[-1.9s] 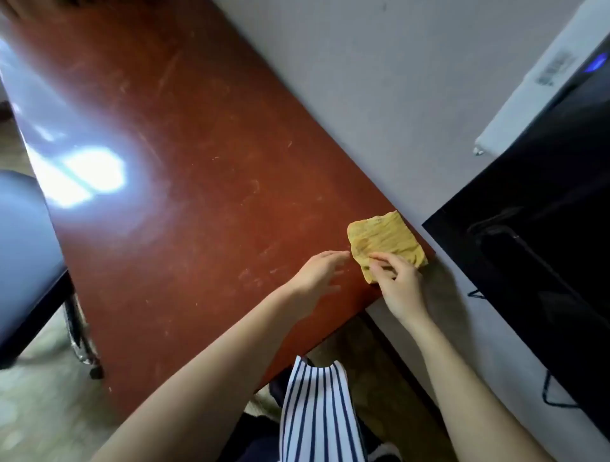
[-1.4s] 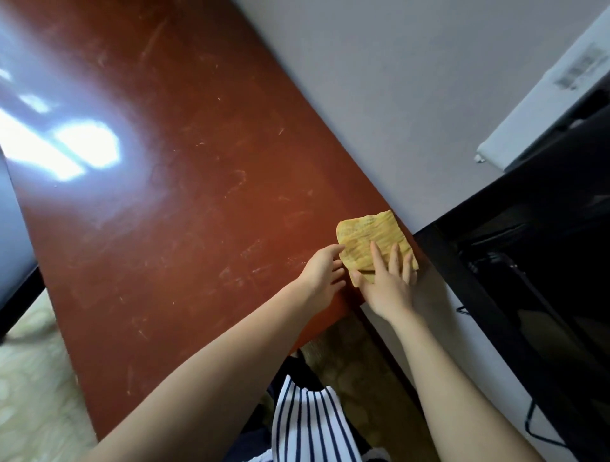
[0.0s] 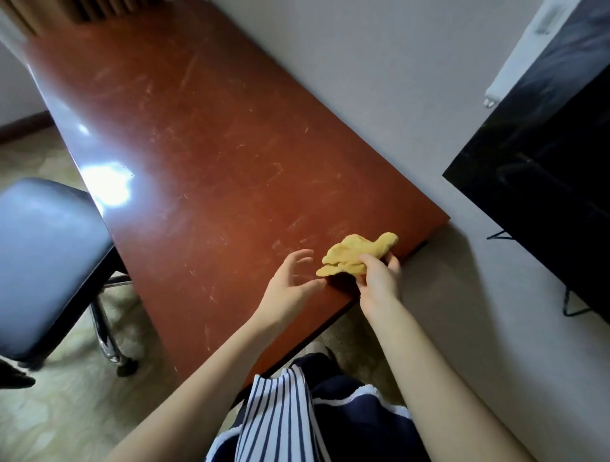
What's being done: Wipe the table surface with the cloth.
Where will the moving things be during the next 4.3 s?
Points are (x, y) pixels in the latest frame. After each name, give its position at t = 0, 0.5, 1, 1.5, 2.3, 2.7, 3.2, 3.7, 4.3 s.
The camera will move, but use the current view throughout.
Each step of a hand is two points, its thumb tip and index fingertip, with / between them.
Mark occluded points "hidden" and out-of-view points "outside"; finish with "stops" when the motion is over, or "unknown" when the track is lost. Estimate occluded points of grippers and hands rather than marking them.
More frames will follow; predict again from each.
yellow cloth: (356, 254) (246, 289) (294, 291) (365, 212) (408, 216) (365, 226) (420, 225) (349, 211) (370, 267)
left hand: (324, 280)/(318, 250) (247, 294)/(240, 255) (303, 319)/(305, 273) (309, 308)/(301, 274) (324, 330)/(293, 271) (321, 327)/(296, 273) (320, 325)/(296, 272) (298, 336)/(266, 287) (284, 342)/(241, 292)
right hand: (356, 256)/(381, 245) (260, 276)/(261, 256) (311, 260)/(277, 287) (358, 216)/(364, 206) (395, 231)/(395, 211) (346, 244)/(343, 221) (409, 240)/(407, 218) (324, 222)/(329, 199) (364, 288)/(352, 272)

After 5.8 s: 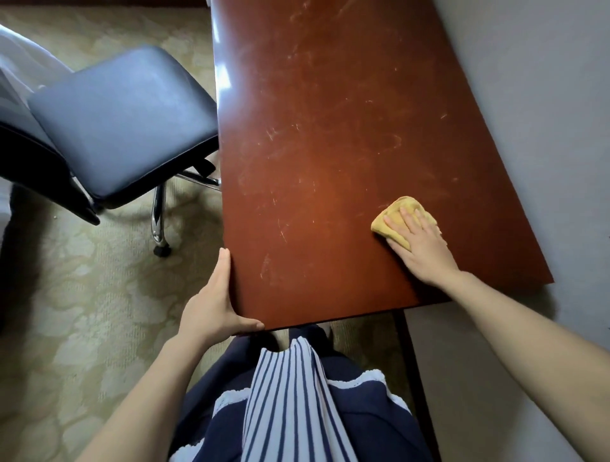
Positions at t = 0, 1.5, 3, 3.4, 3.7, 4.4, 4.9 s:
yellow cloth: (404, 223) (243, 249) (367, 287) (281, 300) (248, 289) (253, 140) (258, 139)
left hand: (263, 328)/(221, 241) (210, 330)/(191, 274) (243, 300)/(256, 250) (188, 281)/(218, 244) (177, 249)/(204, 214) (193, 158)/(202, 134) (219, 131)/(239, 117)
right hand: (388, 237)/(386, 213) (219, 275)/(216, 246) (333, 287)/(355, 267) (249, 298)/(275, 277) (222, 292)/(240, 267) (226, 145)/(240, 128) (230, 139)/(247, 128)

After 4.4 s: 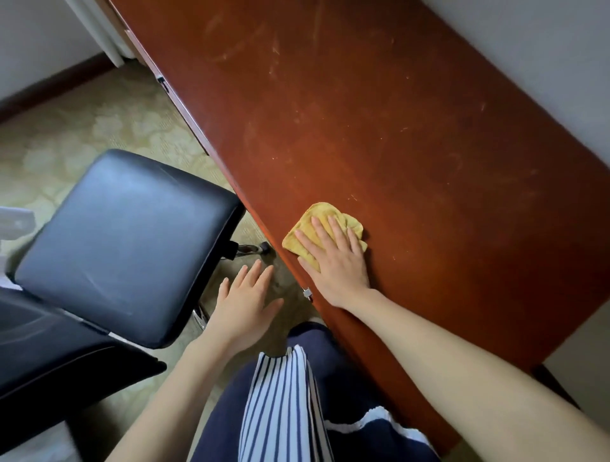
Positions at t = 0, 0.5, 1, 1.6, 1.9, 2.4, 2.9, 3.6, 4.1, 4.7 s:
yellow cloth: (323, 235) (325, 230) (396, 349) (516, 286) (475, 236) (409, 292) (470, 226) (366, 245) (502, 310) (546, 212)
left hand: (281, 292)/(269, 255) (288, 247)/(295, 217) (340, 275)/(337, 208) (353, 293)/(333, 213) (354, 292)/(332, 212) (351, 292)/(331, 212) (355, 292)/(333, 212) (315, 237)/(321, 199) (413, 232)/(413, 194) (410, 215)/(406, 187)
right hand: (301, 255)/(299, 227) (299, 245)/(303, 220) (365, 347)/(385, 326) (487, 281)/(507, 262) (439, 231)/(459, 211) (388, 313)/(381, 285) (440, 233)/(448, 207) (346, 267)/(340, 243) (472, 319)/(476, 293) (514, 204)/(534, 191)

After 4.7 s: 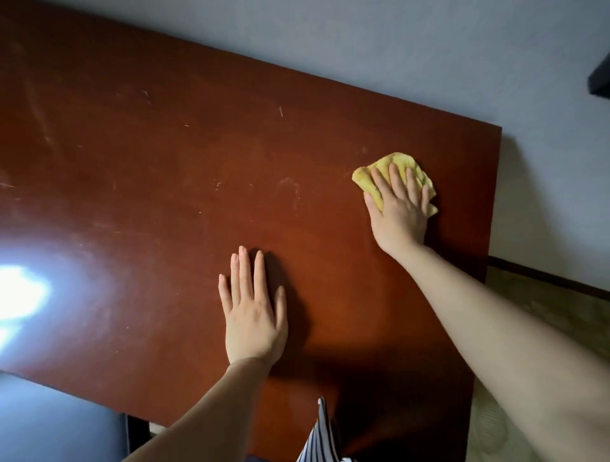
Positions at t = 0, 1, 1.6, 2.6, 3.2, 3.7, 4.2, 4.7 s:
yellow cloth: (396, 185) (397, 190) (291, 188) (385, 119) (329, 228) (433, 166) (370, 102) (245, 170)
right hand: (366, 195)/(374, 169) (383, 210)/(374, 186) (268, 215)/(261, 188) (354, 125)/(360, 106) (312, 256)/(302, 232) (407, 178)/(416, 153) (337, 107)/(349, 88) (224, 195)/(214, 177)

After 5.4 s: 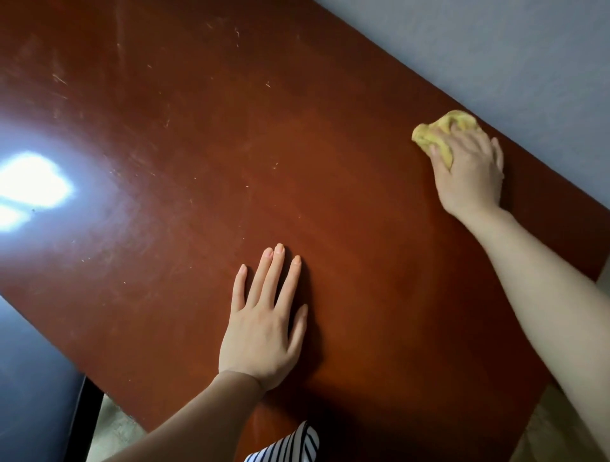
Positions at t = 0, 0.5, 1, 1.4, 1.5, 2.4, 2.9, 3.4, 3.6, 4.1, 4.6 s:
yellow cloth: (449, 139) (392, 137) (464, 249) (552, 200) (542, 187) (469, 285) (593, 224) (394, 205) (385, 244) (543, 304) (553, 294)
right hand: (432, 147)/(438, 127) (348, 146)/(361, 117) (425, 268)/(422, 239) (514, 185)/(521, 165) (497, 168)/(508, 149) (427, 300)/(427, 266) (556, 197)/(567, 181) (347, 207)/(352, 176) (343, 258)/(343, 227) (502, 297)/(516, 267) (512, 274)/(533, 248)

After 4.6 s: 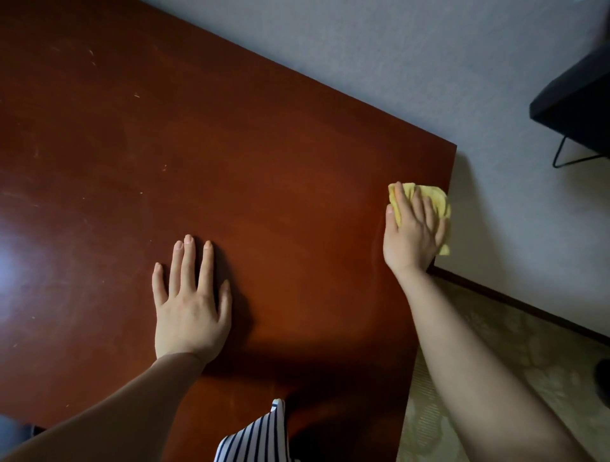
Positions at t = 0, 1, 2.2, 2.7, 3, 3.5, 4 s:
yellow cloth: (420, 213) (363, 225) (404, 370) (311, 360) (194, 430) (172, 325) (10, 328)
left hand: (223, 278)/(204, 244) (217, 283)/(209, 238) (202, 442)/(183, 398) outside/(64, 435) outside outside outside
right hand: (390, 208)/(400, 183) (335, 233)/(330, 205) (375, 385)/(373, 345) (262, 358)/(271, 318) (148, 443)/(150, 398) (123, 324)/(138, 285) outside

